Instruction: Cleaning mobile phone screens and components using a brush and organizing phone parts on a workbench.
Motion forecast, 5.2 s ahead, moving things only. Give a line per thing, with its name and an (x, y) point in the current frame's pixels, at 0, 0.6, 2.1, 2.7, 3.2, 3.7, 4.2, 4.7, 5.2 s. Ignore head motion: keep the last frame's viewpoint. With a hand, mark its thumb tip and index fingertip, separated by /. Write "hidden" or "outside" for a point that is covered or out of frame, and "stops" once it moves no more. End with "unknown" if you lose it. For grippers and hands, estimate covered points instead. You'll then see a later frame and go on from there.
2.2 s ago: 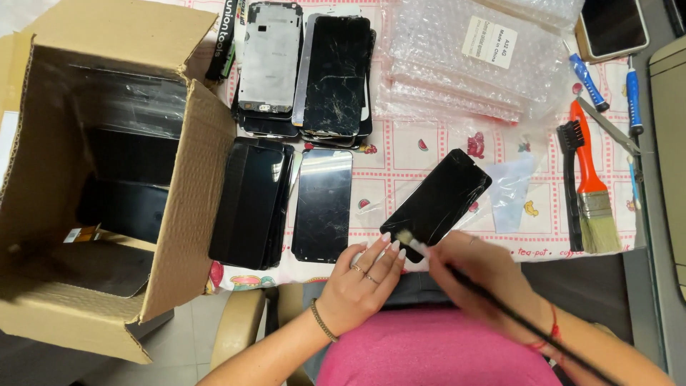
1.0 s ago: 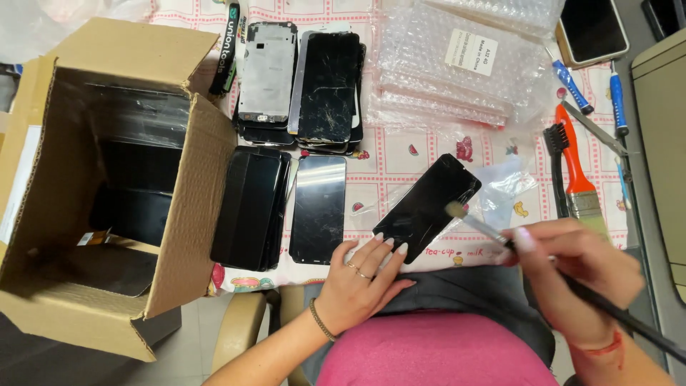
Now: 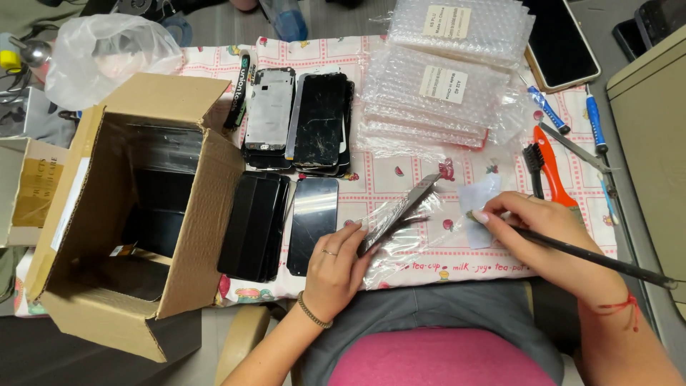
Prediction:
long black-handled paintbrush: (573, 250) (570, 260) (529, 299) (506, 327) (512, 336) (562, 308) (551, 330) (551, 338) (531, 339)
black phone screen with orange flex cable: (399, 216) (400, 222) (417, 222) (409, 225) (406, 222) (366, 257) (390, 254) (392, 254) (390, 246)
left hand: (371, 247)/(365, 231) (377, 255)/(373, 247) (380, 264)/(385, 250) (382, 264)/(383, 251) (371, 262)/(375, 251) (369, 261)/(365, 251) (390, 258)/(393, 243) (389, 262)/(394, 243) (385, 258)/(389, 238)
right hand: (485, 217)/(490, 225) (490, 215)/(489, 204) (440, 282)/(426, 272) (419, 290)/(409, 281) (423, 300)/(411, 290) (491, 276)/(483, 263) (466, 292)/(459, 279) (460, 300)/(451, 288) (451, 307)/(443, 293)

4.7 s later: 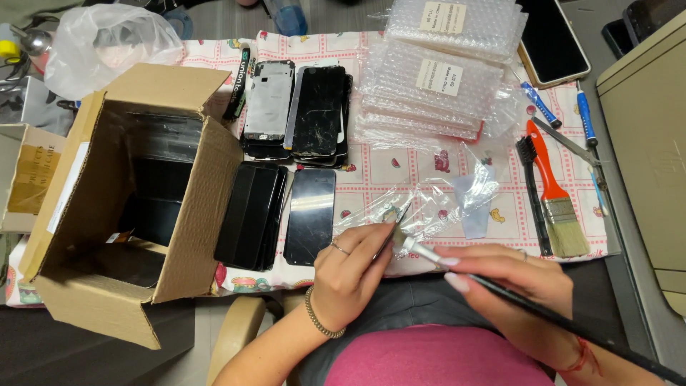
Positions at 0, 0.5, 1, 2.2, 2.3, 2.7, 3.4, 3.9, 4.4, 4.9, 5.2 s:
long black-handled paintbrush: (541, 312) (523, 314) (521, 313) (521, 301) (534, 280) (523, 290) (534, 287) (533, 289) (530, 299) (537, 306) (533, 305)
black phone screen with orange flex cable: (388, 236) (386, 228) (387, 228) (409, 210) (403, 213) (397, 208) (396, 204) (394, 213) (388, 208) stops
left hand: (385, 244)/(390, 225) (381, 240)/(385, 220) (381, 240)/(386, 220) (402, 221)/(412, 206) (403, 220)/(409, 200) (401, 220)/(403, 195) (403, 239)/(387, 166) (394, 233)/(388, 163) (389, 219)/(379, 154) (394, 221)/(379, 155) (391, 214)/(375, 153)
right hand: (454, 279)/(445, 266) (445, 287)/(437, 272) (444, 287)/(436, 271) (455, 266)/(457, 256) (478, 244)/(476, 235) (456, 254)/(454, 243) (454, 256)/(449, 244) (453, 273)/(450, 262) (455, 278)/(443, 270) stops

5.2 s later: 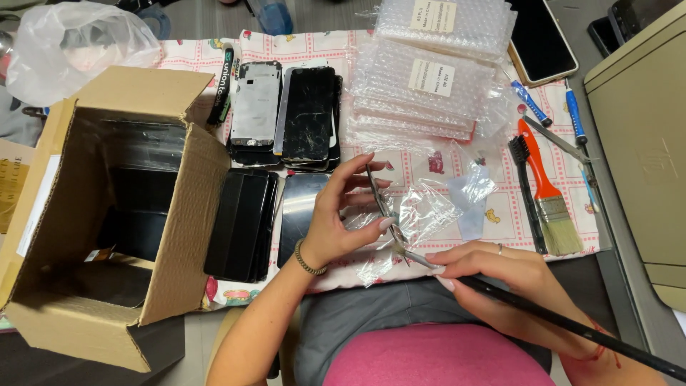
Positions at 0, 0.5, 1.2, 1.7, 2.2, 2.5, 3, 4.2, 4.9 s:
long black-handled paintbrush: (539, 312) (539, 313) (541, 305) (543, 296) (539, 299) (555, 278) (551, 275) (549, 276) (546, 297)
black phone screen with orange flex cable: (385, 212) (384, 213) (384, 207) (376, 199) (347, 191) (343, 198) (343, 199) (378, 244) (380, 255)
left hand: (390, 221)/(371, 158) (390, 227)/(370, 153) (396, 228)/(369, 151) (377, 209)/(349, 141) (327, 200)/(314, 121) (318, 207)/(313, 122) (323, 216)/(314, 125) (363, 222)/(414, 214) (375, 235)/(426, 230)
right hand: (454, 288)/(441, 281) (440, 289)/(433, 287) (447, 281)/(434, 277) (454, 278)/(442, 274) (466, 285)/(456, 275) (472, 243)/(469, 240) (467, 252)/(464, 247) (465, 235)/(465, 234) (470, 253)/(471, 250)

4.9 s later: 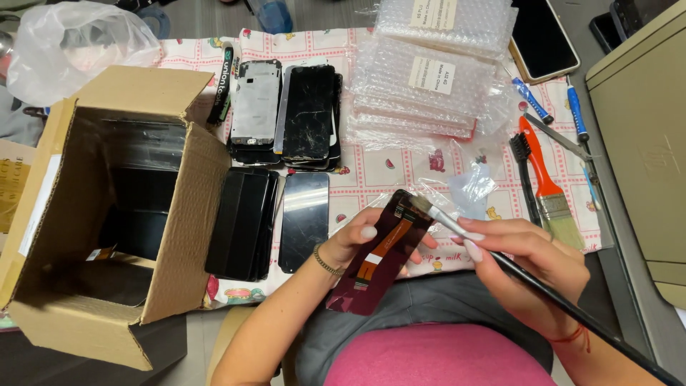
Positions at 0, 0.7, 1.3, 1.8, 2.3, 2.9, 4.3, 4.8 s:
long black-handled paintbrush: (547, 293) (548, 266) (550, 252) (546, 272) (559, 267) (552, 275) (518, 308) (528, 326)
black phone screen with orange flex cable: (381, 252) (408, 258) (399, 249) (400, 253) (397, 252) (393, 247) (393, 246) (398, 249)
left hand: (375, 232)/(427, 227) (396, 226)/(440, 232) (393, 225)/(435, 221) (397, 227)/(435, 231) (389, 225)/(436, 222) (383, 217)/(431, 213) (384, 216)/(445, 227) (388, 224)/(434, 218)
right hand: (471, 249)/(471, 246) (481, 253)/(479, 252) (480, 228)/(481, 229) (472, 233)/(469, 232) (479, 231)/(480, 235) (468, 232)/(468, 235) (434, 275)/(431, 271) (438, 332)/(440, 331)

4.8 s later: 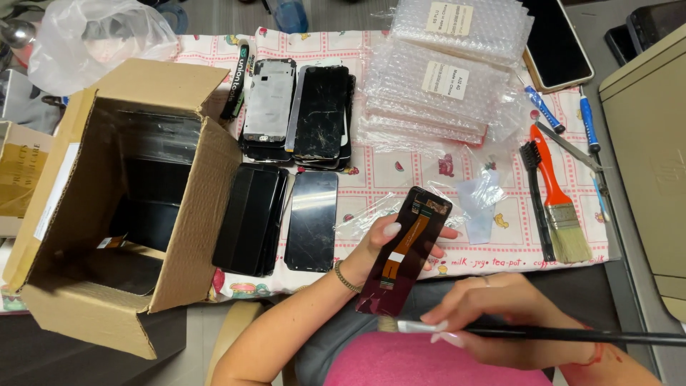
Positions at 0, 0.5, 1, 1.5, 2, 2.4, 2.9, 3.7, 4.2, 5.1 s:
long black-handled paintbrush: (536, 333) (612, 279) (591, 243) (601, 246) (599, 248) (614, 233) (513, 168) (400, 162) (387, 171) (606, 146)
black phone screen with orange flex cable: (404, 252) (389, 205) (284, 219) (296, 280) (314, 213) (310, 207) stops
clear plastic film: (394, 212) (394, 212) (394, 212) (394, 212) (394, 212) (408, 220) (405, 229) (342, 203) (352, 199) (407, 179)
light blue cleaning cloth: (479, 207) (479, 207) (479, 207) (479, 207) (479, 207) (479, 207) (479, 207) (374, 179) (378, 186) (624, 125)
left hand: (397, 227)/(442, 223) (394, 213)/(347, 150) (321, 213)/(232, 169) (324, 272)/(257, 226) (336, 220)/(297, 187) (378, 215)/(362, 181) (400, 223)/(390, 220) (342, 229)/(335, 229) (327, 231)/(320, 231) (396, 209)/(371, 163)
right hand: (445, 335)/(446, 335) (561, 261)/(567, 253) (558, 233)/(561, 226) (563, 230)/(568, 225) (564, 231)/(567, 225) (560, 198)/(550, 183) (525, 213)/(540, 207) (395, 196)/(406, 179) (393, 188)/(402, 214) (591, 181)/(600, 163)

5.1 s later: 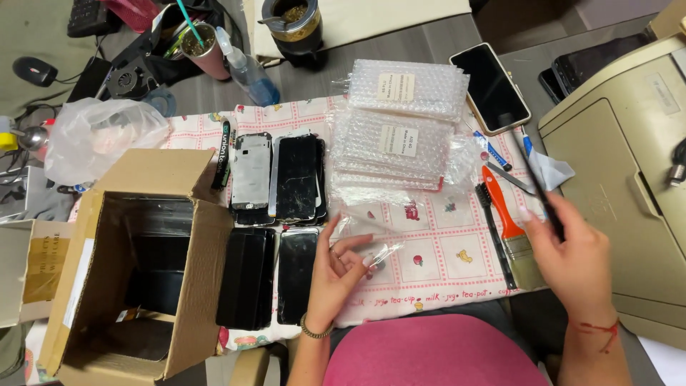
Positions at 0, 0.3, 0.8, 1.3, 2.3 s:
long black-handled paintbrush: (539, 188) (501, 180) hidden hidden hidden
clear plastic film: (364, 244) (338, 235) (337, 235) (322, 248) (368, 172)
bunch of labeled bubble wrap sleeves: (389, 144) (389, 144) (389, 144) (387, 151) (408, 117)
left hand: (366, 261)/(341, 221) (337, 262)/(325, 229) (319, 253)/(314, 227) (314, 263)/(298, 235) (404, 190)/(364, 162)
right hand: (530, 220)/(537, 201) (511, 225)/(513, 213) (466, 194)/(472, 165) (402, 187)/(393, 148) (437, 153)/(438, 132)

